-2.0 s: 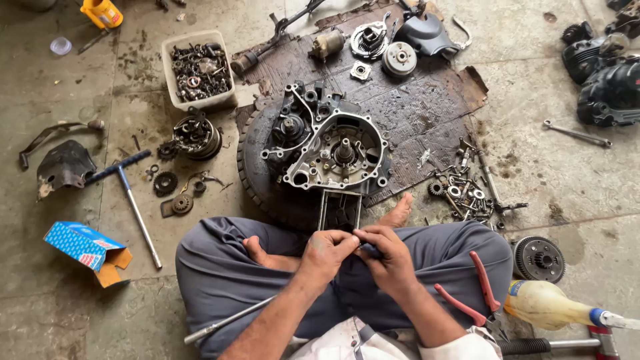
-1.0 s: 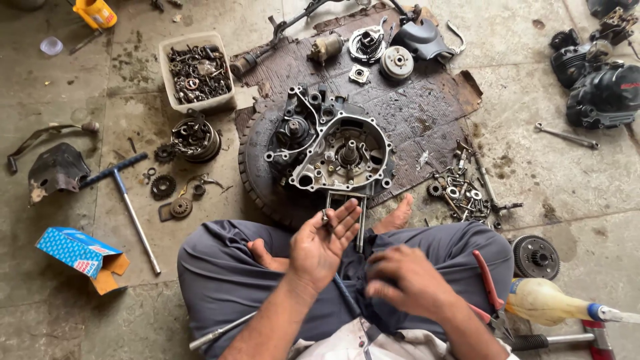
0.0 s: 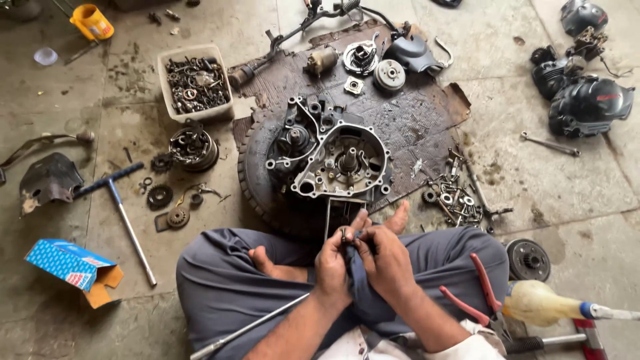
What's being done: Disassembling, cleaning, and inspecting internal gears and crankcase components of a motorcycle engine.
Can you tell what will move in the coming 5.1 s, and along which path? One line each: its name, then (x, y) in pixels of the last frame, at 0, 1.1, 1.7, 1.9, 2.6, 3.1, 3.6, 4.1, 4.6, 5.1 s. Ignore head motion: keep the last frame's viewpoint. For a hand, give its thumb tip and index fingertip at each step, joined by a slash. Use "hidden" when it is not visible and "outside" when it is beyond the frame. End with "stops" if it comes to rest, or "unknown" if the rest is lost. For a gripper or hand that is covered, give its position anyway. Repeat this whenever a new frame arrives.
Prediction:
small metal retainer plate: (346, 237) (354, 241) (337, 237) (346, 242) (371, 170) (364, 167) hidden hidden hidden hidden
left hand: (339, 230)/(347, 236) (352, 240)/(352, 249) (326, 224)/(328, 234) (338, 231)/(346, 230) (313, 215)/(322, 219) (324, 210)/(332, 215) stops
right hand: (359, 242)/(363, 237) (364, 253)/(370, 232) (390, 294)/(381, 290) (377, 263)/(372, 244) (376, 178)/(378, 170) (366, 176)/(369, 169) (369, 179)/(372, 175) (371, 176)/(376, 174) (370, 179)/(368, 166) (372, 175)/(371, 170)

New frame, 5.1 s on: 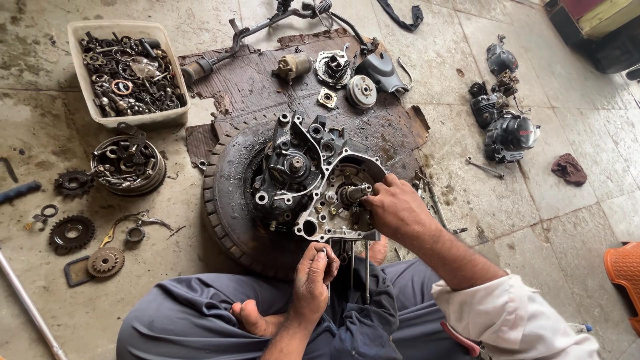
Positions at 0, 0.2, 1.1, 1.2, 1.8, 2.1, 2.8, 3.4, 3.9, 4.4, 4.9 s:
small metal retainer plate: hidden hidden hidden hidden (381, 194) (379, 278) (411, 237) (380, 198) hidden hidden hidden
small steel bolt: (323, 251) (324, 251) (321, 251) (322, 251) (330, 251) (361, 269) (364, 228) (367, 195) hidden hidden hidden
left hand: (324, 254)/(333, 260) (323, 254)/(333, 260) (320, 253)/(331, 259) (321, 253)/(331, 259) (329, 253)/(338, 251) (361, 272)/(366, 266) (375, 245)/(364, 225) (363, 229)/(354, 218) (362, 231)/(353, 202) (361, 231)/(349, 196) (360, 230)/(357, 205)
right hand: (372, 211)/(369, 205) (375, 208)/(380, 205) (373, 206)/(373, 204) (372, 208)/(376, 207) (399, 207)/(389, 198) (378, 294)/(381, 275) (410, 245)/(411, 231) (373, 205)/(369, 193) (367, 209)/(364, 202) (363, 207)/(373, 205) (357, 206)/(373, 200)

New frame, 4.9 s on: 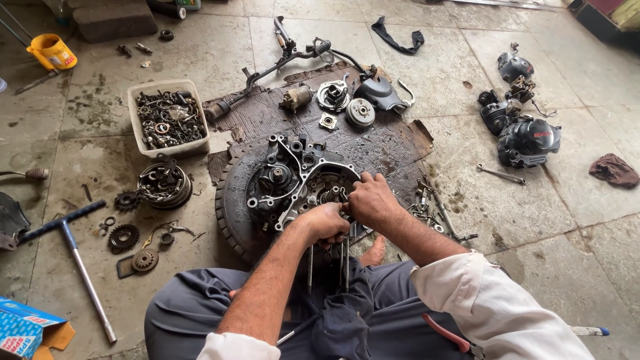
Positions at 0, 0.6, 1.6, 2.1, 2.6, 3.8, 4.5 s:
T-handle socket wrench: (290, 335) (290, 335) (290, 335) (290, 335) (289, 336) (293, 341) (421, 297)
right hand: (344, 211)/(361, 206) (353, 214)/(352, 207) (354, 209)/(362, 209) (347, 210)/(359, 207) (321, 350)/(314, 331) (313, 334)/(313, 324) (474, 288)/(447, 287)

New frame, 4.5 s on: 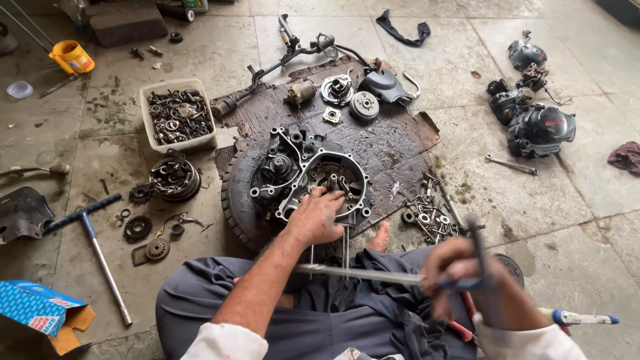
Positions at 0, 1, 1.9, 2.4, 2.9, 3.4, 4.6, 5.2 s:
T-handle socket wrench: (400, 278) (382, 153) (373, 155) (375, 156) (376, 152) (374, 155) (376, 159) (365, 159)
left hand: (335, 230)/(342, 199) (333, 229)/(341, 196) (330, 229)/(339, 195) (330, 229)/(338, 198) (330, 229)/(338, 199) (331, 229)/(338, 199) (327, 223)/(336, 197) (324, 224)/(329, 200)
right hand: (457, 271)/(432, 272) (421, 118)/(399, 117) (379, 137)/(379, 109) (367, 141)/(374, 114) (369, 141)/(369, 112) (375, 145)/(371, 123) (373, 149)/(407, 118) (378, 145)/(381, 118)

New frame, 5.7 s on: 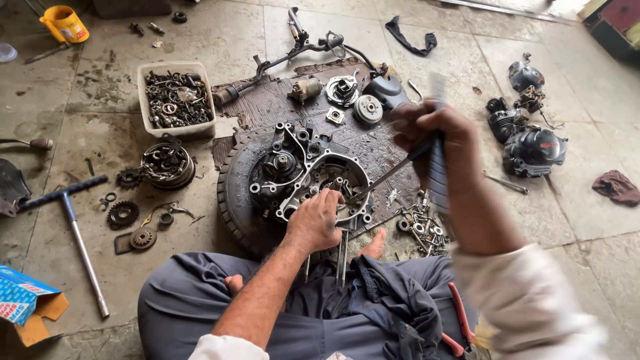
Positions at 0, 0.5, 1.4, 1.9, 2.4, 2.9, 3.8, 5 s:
T-handle socket wrench: (402, 163) (404, 160) (405, 160) (422, 165) (418, 168) (414, 156) (521, 269) outside
left hand: (329, 224)/(336, 201) (331, 227)/(338, 202) (364, 174)/(353, 158) (461, 174)/(413, 139) (449, 171)/(416, 144) (443, 160)/(406, 158) (314, 247)/(298, 212) (336, 238)/(337, 236)
right hand: (412, 124)/(400, 115) (431, 117)/(441, 85) (413, 162)/(402, 128) (412, 155)/(424, 144) (411, 150)/(424, 147) (422, 143)/(429, 143) (578, 206)/(573, 209) (497, 353)/outside

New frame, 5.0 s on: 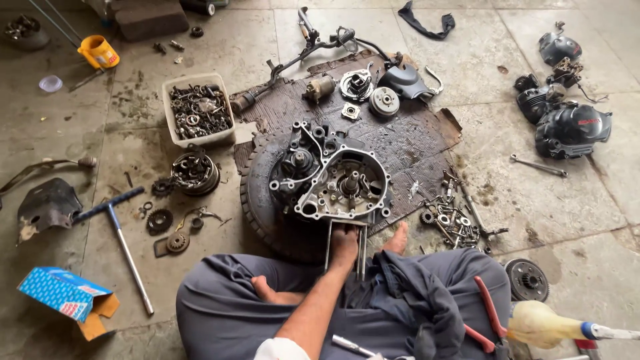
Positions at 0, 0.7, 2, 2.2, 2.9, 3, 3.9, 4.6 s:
left hand: (353, 224)/(354, 223) (343, 225)/(344, 235) (349, 246)/(339, 244) (360, 276)/(339, 255) (298, 169)/(290, 149) (298, 163)/(299, 151) (308, 160)/(293, 152) (296, 167)/(288, 151)
right hand: (527, 336)/(538, 351) (397, 239)/(406, 234) (377, 197)/(383, 171) (376, 197)/(386, 170) (375, 200)/(393, 175) (375, 202)/(390, 176) (373, 195)/(385, 172) (373, 199)/(385, 173)

